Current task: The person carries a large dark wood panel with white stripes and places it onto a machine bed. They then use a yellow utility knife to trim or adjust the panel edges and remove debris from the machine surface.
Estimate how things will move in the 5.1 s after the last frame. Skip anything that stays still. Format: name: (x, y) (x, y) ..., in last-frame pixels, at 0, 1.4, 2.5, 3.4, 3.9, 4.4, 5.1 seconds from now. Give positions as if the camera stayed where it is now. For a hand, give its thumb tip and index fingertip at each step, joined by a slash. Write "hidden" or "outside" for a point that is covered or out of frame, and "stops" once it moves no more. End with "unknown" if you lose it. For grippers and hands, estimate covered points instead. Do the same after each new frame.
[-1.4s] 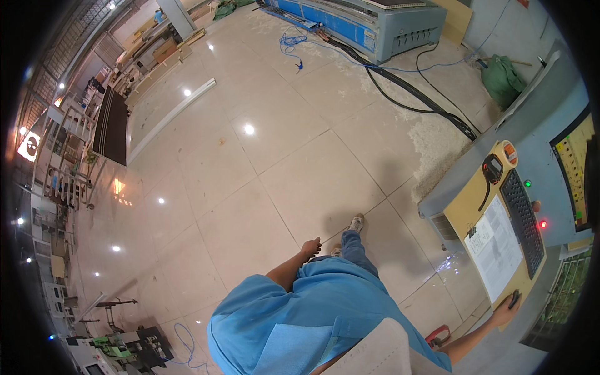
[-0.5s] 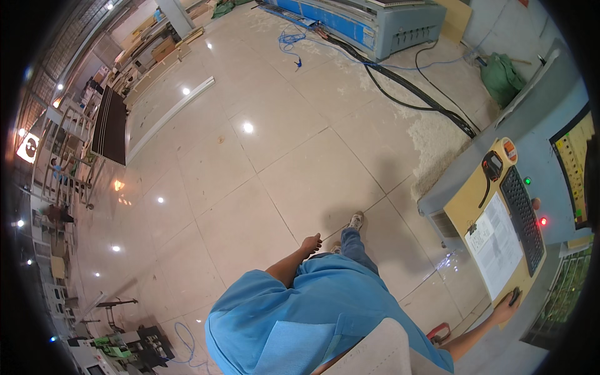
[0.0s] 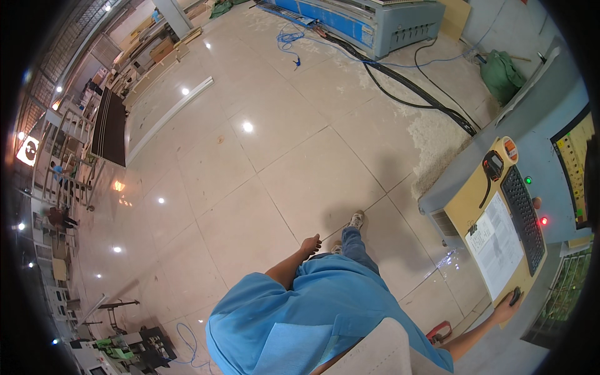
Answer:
left hand: (318, 233)/(322, 243) (319, 233)/(323, 242) (318, 232)/(322, 242) (322, 215)/(322, 224) (351, 157)/(349, 164) (329, 148)/(329, 155) (312, 90)/(315, 96)
right hand: (514, 293)/(523, 292) (514, 292)/(524, 292) (514, 294)/(524, 295) (488, 344)/(486, 346) (375, 248)/(369, 251) (399, 176)/(397, 182) (367, 130)/(367, 136)

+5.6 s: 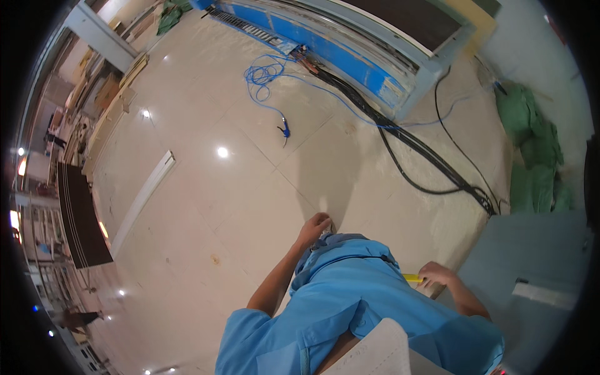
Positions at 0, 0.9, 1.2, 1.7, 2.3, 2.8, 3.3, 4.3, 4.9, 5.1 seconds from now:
yellow utility knife: (412, 277) (332, 66) (349, 49) (382, 18) (404, 31) (462, 68) (425, 127) (347, 148) (297, 58) (296, 27)
left hand: (331, 221)/(328, 216) (333, 65)/(343, 74) (353, 48)/(360, 61) (344, 77)/(343, 84) (333, 92)/(334, 101) (318, 113)/(321, 122) (323, 117)/(323, 125) (283, 188)/(287, 193) (219, 139)/(224, 142) (221, 136)/(226, 139)
right hand: (419, 277)/(417, 279) (341, 73)/(334, 75) (357, 52)/(351, 58) (386, 18)/(387, 19) (409, 31)/(411, 31) (465, 66)/(466, 66) (430, 129)/(429, 133) (346, 151)/(351, 147) (305, 59)/(301, 55) (300, 30)/(299, 27)

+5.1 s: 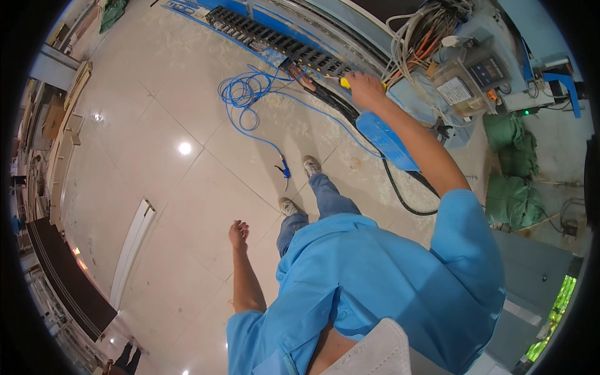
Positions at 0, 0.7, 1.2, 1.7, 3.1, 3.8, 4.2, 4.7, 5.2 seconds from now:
yellow utility knife: (345, 82) (329, 177) (336, 204) (336, 213) outside outside outside outside outside
left hand: (235, 220)/(241, 220) (236, 198)/(241, 200) (271, 217)/(273, 221) (262, 217)/(267, 219) (173, 174)/(181, 179) (149, 65)/(155, 70) (151, 62)/(157, 67) (149, 56)/(155, 59) (133, 47)/(139, 49)
right hand: (352, 91)/(349, 83) (329, 185)/(329, 178) (337, 212)/(337, 202) (334, 219)/(334, 209) outside outside outside outside outside

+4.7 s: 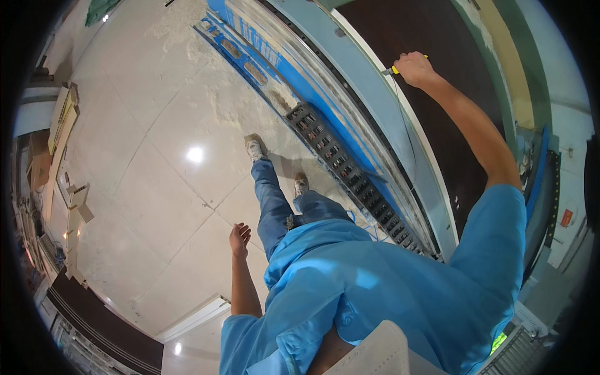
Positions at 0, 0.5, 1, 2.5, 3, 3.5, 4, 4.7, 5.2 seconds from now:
yellow utility knife: (396, 69) outside outside outside outside (395, 3) (378, 11) (277, 88) (217, 154)
left hand: (235, 224)/(243, 224) (193, 196)/(203, 195) (224, 20)/(227, 20) outside outside outside outside outside (178, 53)/(175, 51)
right hand: (405, 69)/(405, 69) outside outside outside outside (402, 3)/(398, 6) (380, 12)/(379, 14) (345, 48)/(347, 49) (211, 152)/(200, 163)

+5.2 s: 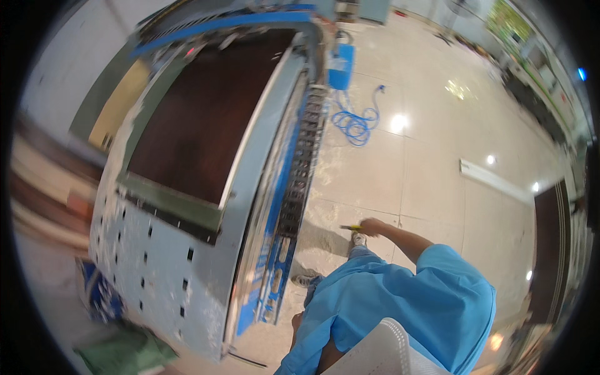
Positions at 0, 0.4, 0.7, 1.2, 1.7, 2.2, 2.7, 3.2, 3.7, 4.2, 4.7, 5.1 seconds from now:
yellow utility knife: (355, 228) (443, 235) (421, 191) (441, 156) (453, 137) (438, 101) (440, 98) (413, 71) (394, 56) (388, 61) (396, 59) (390, 59)
left hand: (303, 313)/(303, 316) (312, 219)/(310, 223) (379, 189)/(374, 194) (383, 163)/(380, 175) (396, 102)/(396, 111) (403, 124)/(404, 130) (394, 93)/(396, 98) (387, 86)/(391, 89) (403, 80)/(404, 83) (412, 83)/(412, 85) stops
right hand: (357, 232)/(367, 235) (440, 238)/(439, 241) (420, 194)/(418, 196) (440, 158)/(439, 161) (452, 137)/(453, 142) (438, 103)/(440, 106) (439, 98)/(441, 102) (416, 71)/(415, 74) (396, 57)/(397, 58) (391, 60)/(391, 62) (398, 58)/(398, 59) (393, 58)/(393, 61)

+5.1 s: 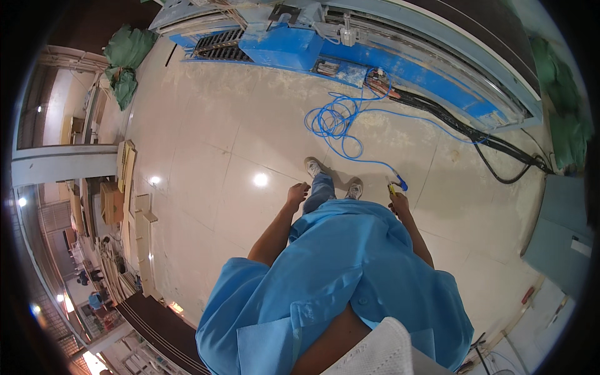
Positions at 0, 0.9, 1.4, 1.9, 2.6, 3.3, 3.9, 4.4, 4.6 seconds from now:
yellow utility knife: (392, 189) (366, 134) (409, 82) outside outside outside outside (434, 6) (449, 15)
left hand: (305, 184)/(309, 187) (274, 162)/(281, 165) (266, 179)/(275, 182) (283, 160)/(292, 161) (324, 172)/(332, 171) (321, 142)/(328, 144) (344, 192)/(350, 193) (420, 248)/(425, 245) (439, 233)/(443, 231)
right hand: (391, 195)/(390, 196) (367, 140)/(369, 141) (405, 85)/(409, 85) outside outside outside outside (439, 3)/(432, 5) (456, 12)/(448, 14)

